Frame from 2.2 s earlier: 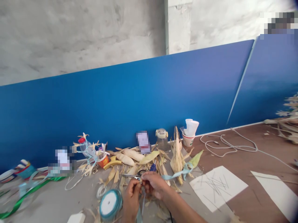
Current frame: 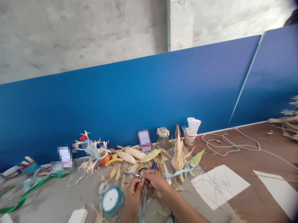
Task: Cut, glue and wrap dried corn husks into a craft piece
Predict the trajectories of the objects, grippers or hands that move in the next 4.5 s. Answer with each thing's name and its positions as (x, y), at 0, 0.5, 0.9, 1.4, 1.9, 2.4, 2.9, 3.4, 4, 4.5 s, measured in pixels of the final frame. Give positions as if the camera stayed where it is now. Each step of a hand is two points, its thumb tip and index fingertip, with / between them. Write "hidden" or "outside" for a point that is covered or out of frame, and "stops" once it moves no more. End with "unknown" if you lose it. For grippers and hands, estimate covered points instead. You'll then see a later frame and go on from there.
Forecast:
small wrapped corn husk piece: (142, 180) (143, 180) (143, 180) (144, 180) (140, 177) (144, 182) (138, 177) (128, 176) stops
dark blue hot glue gun: (154, 166) (154, 166) (154, 166) (154, 166) (154, 166) (154, 166) (154, 166) (154, 166) (154, 166) (156, 178)
right hand: (139, 171)/(145, 179) (139, 170)/(146, 179) (140, 172)/(146, 179) (141, 170)/(146, 178) (138, 173)/(143, 178) (140, 173)/(146, 179) (148, 158)/(153, 170) (149, 163)/(147, 165) (160, 162)/(160, 166) (167, 186)/(169, 188)

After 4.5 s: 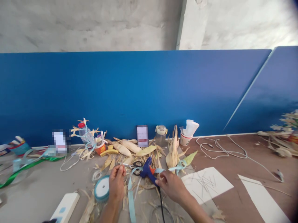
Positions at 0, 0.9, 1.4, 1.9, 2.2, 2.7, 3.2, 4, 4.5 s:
dark blue hot glue gun: (149, 172) (159, 163) (163, 165) (160, 168) stops
light blue ribbon length: (130, 190) (130, 190) (130, 190) (130, 190) (130, 193) (133, 191) (136, 173) (140, 196) (140, 196)
long thin wooden stick: hidden hidden hidden hidden hidden (166, 203) (146, 148) (236, 130) (150, 168)
long shredded corn husk: hidden hidden hidden (148, 192) (148, 192) (148, 192) (144, 179) (195, 155) (161, 187)
left hand: (123, 166)/(122, 168) (125, 166)/(125, 167) (126, 167)/(126, 167) (128, 168)/(128, 168) (127, 167)/(127, 167) (127, 167)/(129, 167) (128, 167)/(129, 169) (127, 167)/(127, 168) (127, 167)/(127, 167)
right hand: (159, 180)/(160, 182) (166, 172)/(163, 168) (172, 173)/(168, 167) (148, 171)/(144, 164) (149, 178)/(150, 181) (151, 173)/(150, 172) (146, 149)/(144, 152) (239, 130)/(240, 130) (142, 162)/(140, 163)

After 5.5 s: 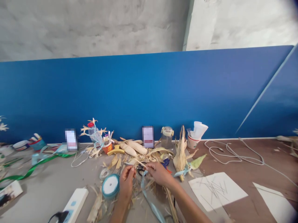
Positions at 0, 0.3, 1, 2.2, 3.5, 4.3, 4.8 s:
small wrapped corn husk piece: (135, 167) (137, 167) (140, 171) stops
long thin wooden stick: (150, 170) (149, 171) (151, 175) (154, 169) (154, 178) stops
long shredded corn husk: (170, 201) (172, 209) (172, 212) (170, 197) (171, 206) stops
left hand: (133, 167)/(135, 168) (136, 168)/(136, 169) (140, 171)/(141, 174) (139, 173)/(141, 174) (143, 176)/(145, 180) (139, 173)/(140, 174) (141, 173)/(143, 177)
right hand: (146, 168)/(148, 175) (146, 170)/(141, 173) (143, 166)/(144, 178) (150, 157)/(151, 173) (144, 169)/(153, 185) (144, 164)/(147, 178) (143, 168)/(149, 182)

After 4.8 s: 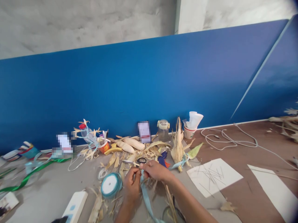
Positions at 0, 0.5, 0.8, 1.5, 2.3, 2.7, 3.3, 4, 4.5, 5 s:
small wrapped corn husk piece: (140, 168) (139, 167) (139, 167) (135, 166) (138, 166) (138, 166) (139, 165) (127, 164) stops
long thin wooden stick: (151, 171) (153, 166) (151, 171) (160, 160) (165, 165) stops
long shredded corn husk: (169, 201) (168, 192) (170, 201) (166, 184) (173, 211) stops
right hand: (141, 165)/(147, 177) (145, 156)/(149, 171) (140, 165)/(146, 176) (152, 152)/(153, 162) (141, 168)/(138, 171) (140, 167)/(140, 170) (142, 163)/(139, 164) (147, 172)/(148, 176) (140, 167)/(140, 170) (141, 174)/(135, 170)

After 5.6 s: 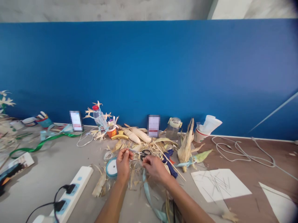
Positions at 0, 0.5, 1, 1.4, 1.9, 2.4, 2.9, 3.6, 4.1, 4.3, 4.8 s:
small wrapped corn husk piece: (131, 152) (133, 152) (134, 152) (134, 153) (134, 152) (136, 153) (137, 154) (145, 159) stops
light blue ribbon length: (147, 188) (147, 188) (147, 188) (143, 187) (134, 184) (137, 192) stops
long shredded corn husk: (169, 206) (169, 206) (170, 179) (167, 173) (159, 158) (161, 186) stops
left hand: (129, 150)/(128, 150) (131, 151)/(131, 151) (133, 151)/(132, 151) (133, 151)/(133, 152) (132, 151)/(132, 151) (134, 151)/(134, 152) (135, 152)/(135, 152) (144, 159)/(144, 161) (145, 160)/(146, 162) (145, 160)/(146, 162) (145, 159)/(145, 158)
right hand: (144, 164)/(142, 166) (151, 177)/(155, 183) (169, 196)/(167, 201) (157, 188)/(155, 190) (144, 171)/(140, 168) (144, 189)/(143, 190) (148, 159)/(151, 162) (148, 151)/(150, 155) (148, 151)/(149, 156) stops

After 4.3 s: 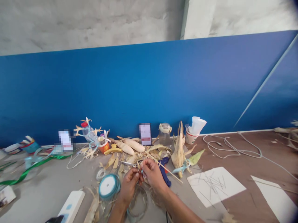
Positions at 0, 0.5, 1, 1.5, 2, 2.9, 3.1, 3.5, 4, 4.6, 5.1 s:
small wrapped corn husk piece: (141, 171) (140, 171) (141, 172) (141, 173) (141, 173) (141, 174) (141, 173) (139, 172) (138, 169) (133, 167) (132, 166)
left hand: (139, 172)/(140, 175) (139, 172)/(140, 170) (140, 173)/(140, 173) (141, 174)/(141, 174) (140, 175)/(140, 175) (140, 174)/(141, 174) (140, 175)/(141, 175) (138, 171)/(137, 172) (139, 170)/(138, 171) (133, 167)/(132, 167) (132, 166)/(132, 166)
right hand: (140, 163)/(143, 167) (140, 164)/(142, 169) (140, 165)/(142, 169) (140, 167)/(142, 170) (140, 167)/(142, 171) (141, 164)/(143, 169) (141, 164)/(145, 169) (142, 163)/(144, 169) (140, 165)/(141, 170) (153, 142)/(150, 139) (150, 143)/(148, 139)

